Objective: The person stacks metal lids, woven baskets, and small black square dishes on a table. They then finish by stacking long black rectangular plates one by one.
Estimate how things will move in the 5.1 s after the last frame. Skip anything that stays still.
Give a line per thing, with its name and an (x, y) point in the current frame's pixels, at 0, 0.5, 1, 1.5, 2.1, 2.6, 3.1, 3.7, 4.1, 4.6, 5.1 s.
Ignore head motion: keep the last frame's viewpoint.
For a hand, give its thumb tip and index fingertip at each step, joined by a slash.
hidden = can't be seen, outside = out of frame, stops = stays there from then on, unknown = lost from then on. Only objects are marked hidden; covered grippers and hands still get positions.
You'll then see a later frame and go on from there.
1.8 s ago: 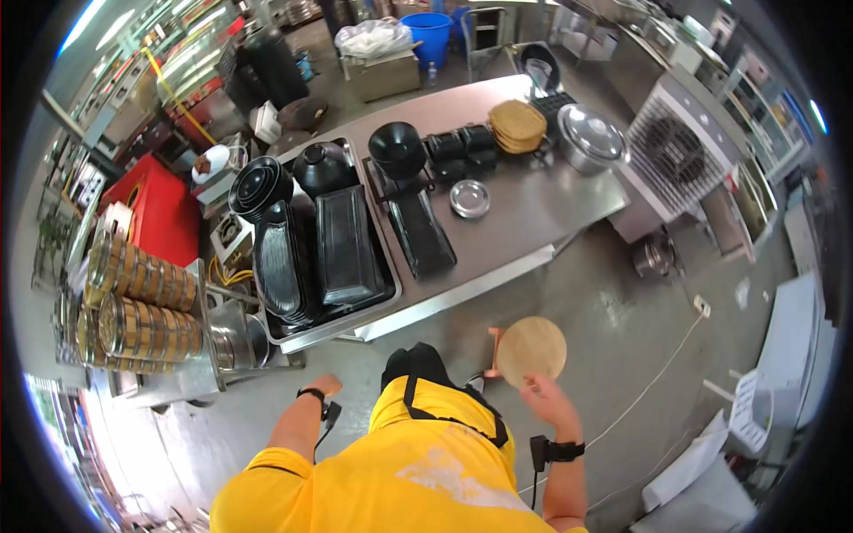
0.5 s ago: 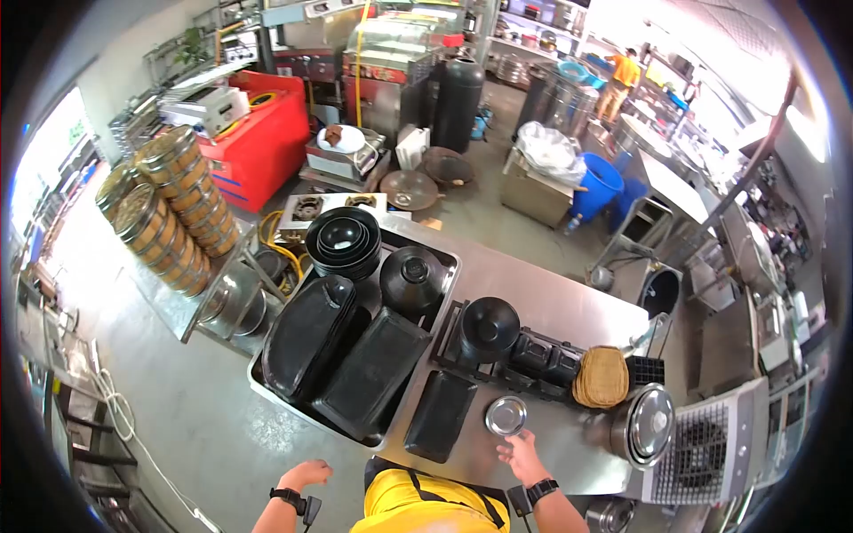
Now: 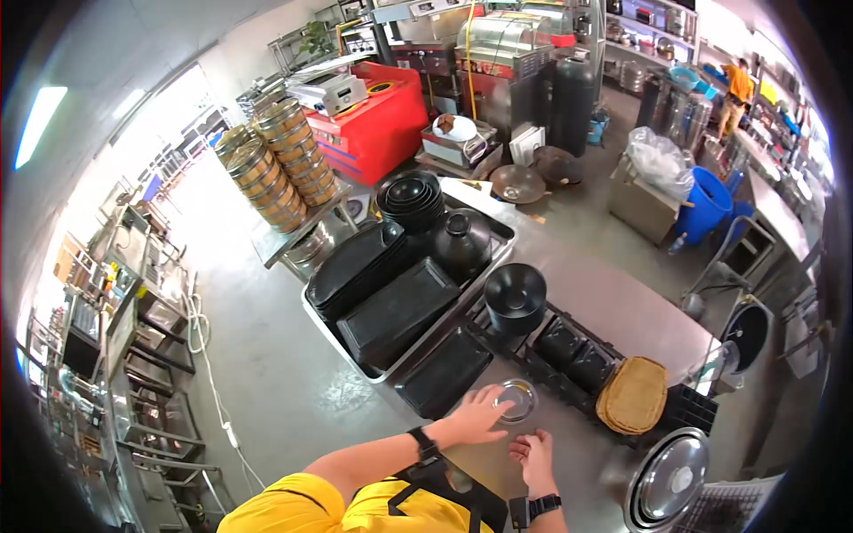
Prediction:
small round metal lid: (514, 400) (514, 400) (514, 400) (531, 414) (532, 420) (528, 428) (538, 447) (533, 453) (531, 463) stops
small round metal lid: hidden hidden hidden hidden hidden hidden (529, 425) (529, 425) (526, 419) (537, 438) (548, 439)
small round metal lid: hidden hidden hidden hidden hidden hidden hidden hidden hidden (519, 433) (526, 416)
left hand: (500, 433)/(510, 403) (504, 441)/(519, 414) (504, 429)/(523, 402) (516, 435)/(549, 401) (525, 434)/(550, 411) (531, 438)/(555, 408) (525, 451)/(556, 414) (519, 416)/(540, 394) (525, 418)/(539, 402) (543, 415)/(550, 411) (550, 419)/(556, 418)
right hand: (527, 437)/(534, 429) (521, 436)/(520, 425) (530, 442)/(521, 438) (551, 434)/(553, 420) (543, 434)/(550, 418) (549, 435)/(551, 415) (540, 449)/(570, 412) (531, 457)/(558, 421) (544, 439)/(563, 415) (548, 438)/(569, 414) (532, 450)/(566, 417)

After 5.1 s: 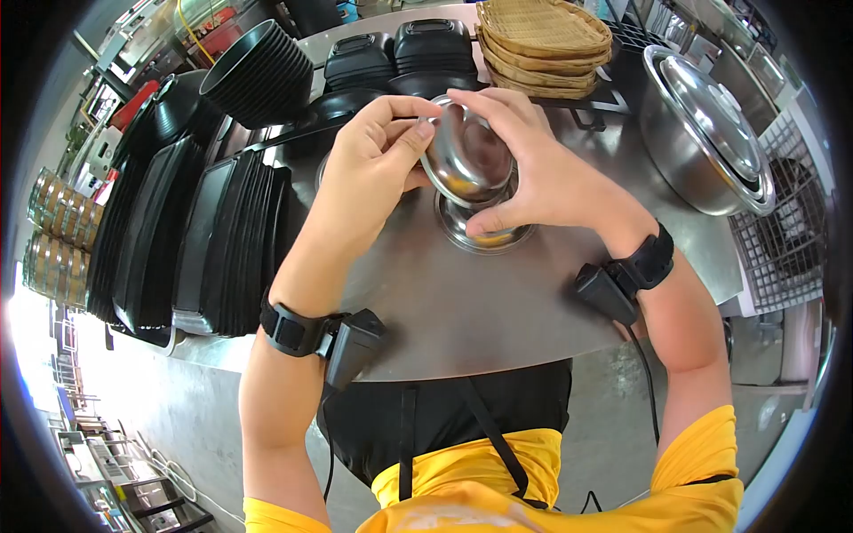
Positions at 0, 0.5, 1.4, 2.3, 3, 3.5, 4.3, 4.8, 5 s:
small round metal lid: (467, 152) (481, 202) (487, 203) hidden hidden hidden hidden hidden hidden
small round metal lid: (389, 172) (390, 161) (381, 146) (486, 195) (484, 203) (484, 203) hidden hidden hidden
small round metal lid: hidden hidden hidden (391, 160) (385, 147) (455, 163) (477, 203) (483, 206) (483, 206)
small round metal lid: hidden hidden hidden hidden hidden (338, 176) (389, 162) (383, 134) (447, 130)
left hand: (429, 119)/(442, 116) (416, 176)/(384, 140) (417, 161)/(372, 102) (413, 164)/(383, 131) (417, 164)/(393, 119) (472, 193)/(412, 97) (415, 176)/(380, 143) (425, 143)/(368, 74) (453, 142)/(405, 71)
right hand: (475, 227)/(457, 99) (506, 259)/(466, 157) (481, 212)/(475, 142) (502, 244)/(480, 147) (489, 233)/(475, 153) (486, 256)/(449, 106) (513, 259)/(471, 149) (489, 239)/(473, 126) (490, 219)/(467, 92)

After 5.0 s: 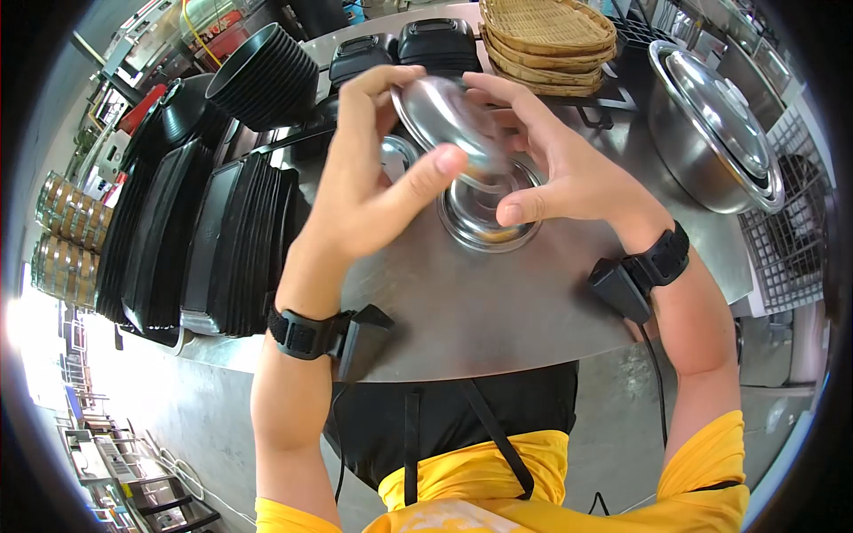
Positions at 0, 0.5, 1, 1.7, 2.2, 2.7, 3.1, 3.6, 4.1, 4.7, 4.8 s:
small round metal lid: (450, 129) (486, 193) (486, 204) (486, 204) (486, 204) (486, 204) (486, 204) (486, 204) (486, 204) hidden hidden
small round metal lid: (395, 161) (394, 166) (395, 161) (393, 164) (390, 165) (392, 165) (391, 171) (388, 146) (458, 152) (480, 203) (480, 204)
small round metal lid: hidden hidden hidden hidden hidden hidden hidden hidden (318, 191) (395, 177) (395, 175)
left hand: (455, 141)/(407, 71) (420, 147)/(383, 128) (423, 177)/(385, 134) (422, 187)/(380, 130) (423, 185)/(373, 121) (420, 182)/(374, 127) (422, 185)/(369, 116) (424, 169)/(364, 96) (432, 131)/(414, 87) (432, 187)/(385, 140) (429, 187)/(387, 141)
right hand: (494, 219)/(471, 91) (508, 253)/(476, 143) (514, 274)/(477, 155) unknown

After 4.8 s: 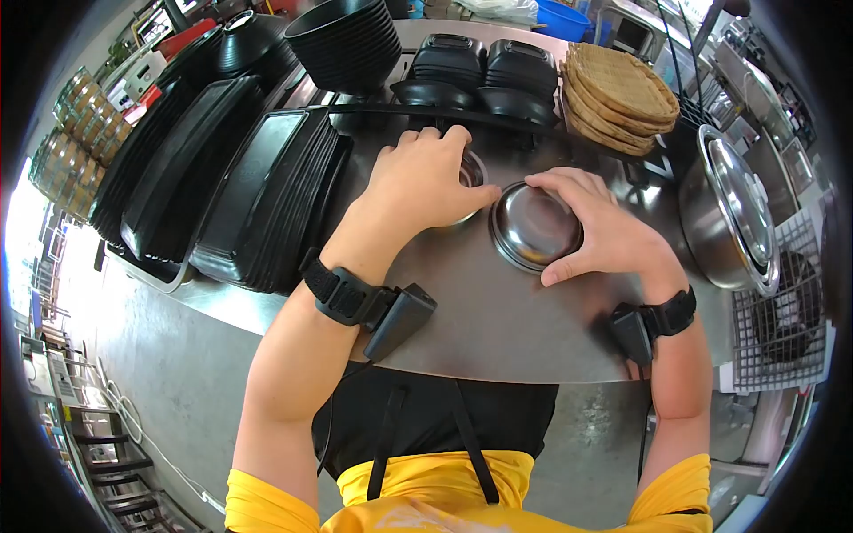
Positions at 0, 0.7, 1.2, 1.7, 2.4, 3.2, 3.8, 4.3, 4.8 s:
small round metal lid: (465, 175) (508, 147) (553, 184) (542, 224) (541, 239) hidden hidden hidden hidden
small round metal lid: hidden hidden (409, 165) (467, 177) (543, 160) (537, 223) (541, 223) (541, 223) hidden
small round metal lid: hidden hidden hidden hidden (485, 174) (467, 177) (499, 121) (583, 188) (557, 222)
small round metal lid: hidden hidden hidden hidden hidden hidden (466, 208) (466, 208) (465, 176)
left hand: (490, 195)/(458, 141) (538, 147)/(490, 98) (545, 146)/(516, 133) (486, 203)/(462, 150) (548, 194)/(516, 96) (482, 200)/(466, 149) (525, 153)/(483, 84) (558, 177)/(519, 138) (484, 199)/(462, 154)
right hand: (545, 285)/(534, 183) (552, 242)/(553, 132) (564, 249)/(548, 148) (551, 278)/(539, 196) (553, 240)/(551, 134) (553, 286)/(537, 183) (546, 255)/(550, 145) (553, 261)/(552, 144) (547, 282)/(543, 190)

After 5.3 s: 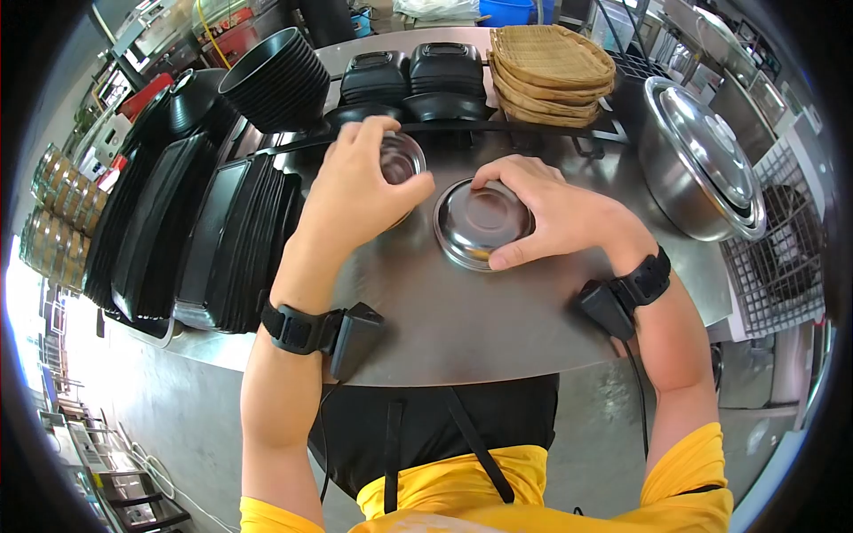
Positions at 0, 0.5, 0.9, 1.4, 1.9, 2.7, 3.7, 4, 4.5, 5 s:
small round metal lid: (397, 163) (479, 175) (487, 221) (424, 211) (327, 199) (337, 201) stops
woven bamboo basket: (553, 57) (553, 57) (553, 57) (553, 57) (553, 57) (554, 54) (465, 118) (505, 97) (543, 36) (525, 53)
left hand: (421, 181)/(392, 128) (473, 215)/(427, 150) (469, 272)/(467, 203) (462, 239)/(439, 181) (395, 216)/(409, 185) (456, 242)/(460, 227) (399, 100)/(370, 73) (417, 114)/(388, 77) (478, 187)/(463, 129) (475, 198)/(468, 152)
right hand: (496, 269)/(480, 185) (506, 227)/(474, 141) (499, 243)/(492, 189) (486, 225)/(464, 191) (481, 218)/(471, 207) (560, 123)/(565, 69) (546, 170)/(511, 136) (588, 122)/(546, 86) (562, 71)/(566, 37) (562, 91)/(545, 72)

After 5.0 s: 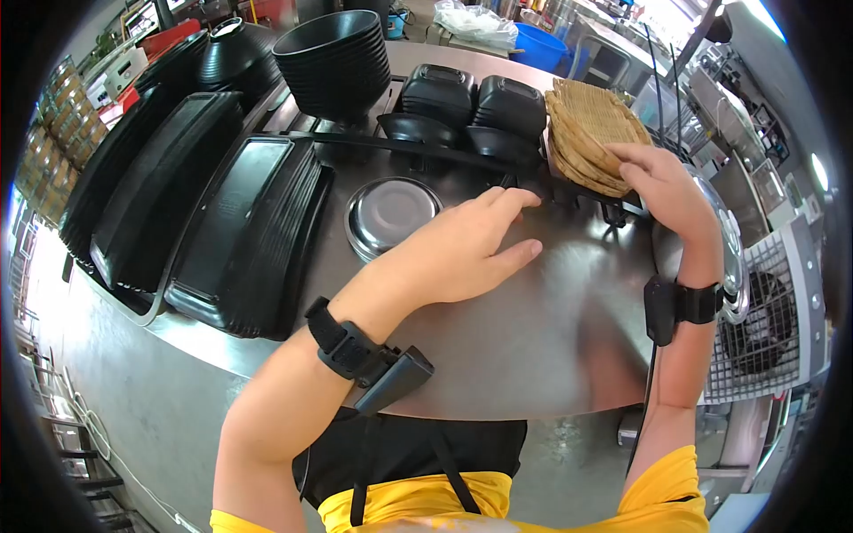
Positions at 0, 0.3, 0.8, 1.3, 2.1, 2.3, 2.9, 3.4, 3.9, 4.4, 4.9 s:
woven bamboo basket: (600, 123) (605, 122) (592, 172) (524, 266) (537, 288) (537, 288) hidden hidden hidden hidden hidden
woven bamboo basket: hidden hidden hidden (601, 130) (600, 160) (594, 196) (544, 266) (547, 273) (545, 275) (567, 310) hidden
woven bamboo basket: hidden hidden hidden hidden hidden hidden (609, 135) (597, 141) (648, 124) (622, 200) (565, 279)
left hand: (533, 250)/(530, 202) (530, 252)/(531, 207) (509, 154)/(459, 82) (523, 269)/(521, 205) (556, 210)/(495, 97) (559, 237)/(535, 142) (527, 273)/(516, 227) (532, 287)/(525, 237) (538, 269)/(521, 195) (555, 310)/(559, 135) (509, 340)/(565, 241)
right hand: (621, 168)/(608, 143) (619, 150)/(619, 116) (656, 158)/(676, 87) (606, 169)/(612, 135) (663, 165)/(650, 102) (648, 209)/(626, 135) (596, 180)/(599, 153) (599, 178)/(600, 151) (665, 132)/(662, 126) (694, 232)/(630, 197) (601, 177)/(608, 147)

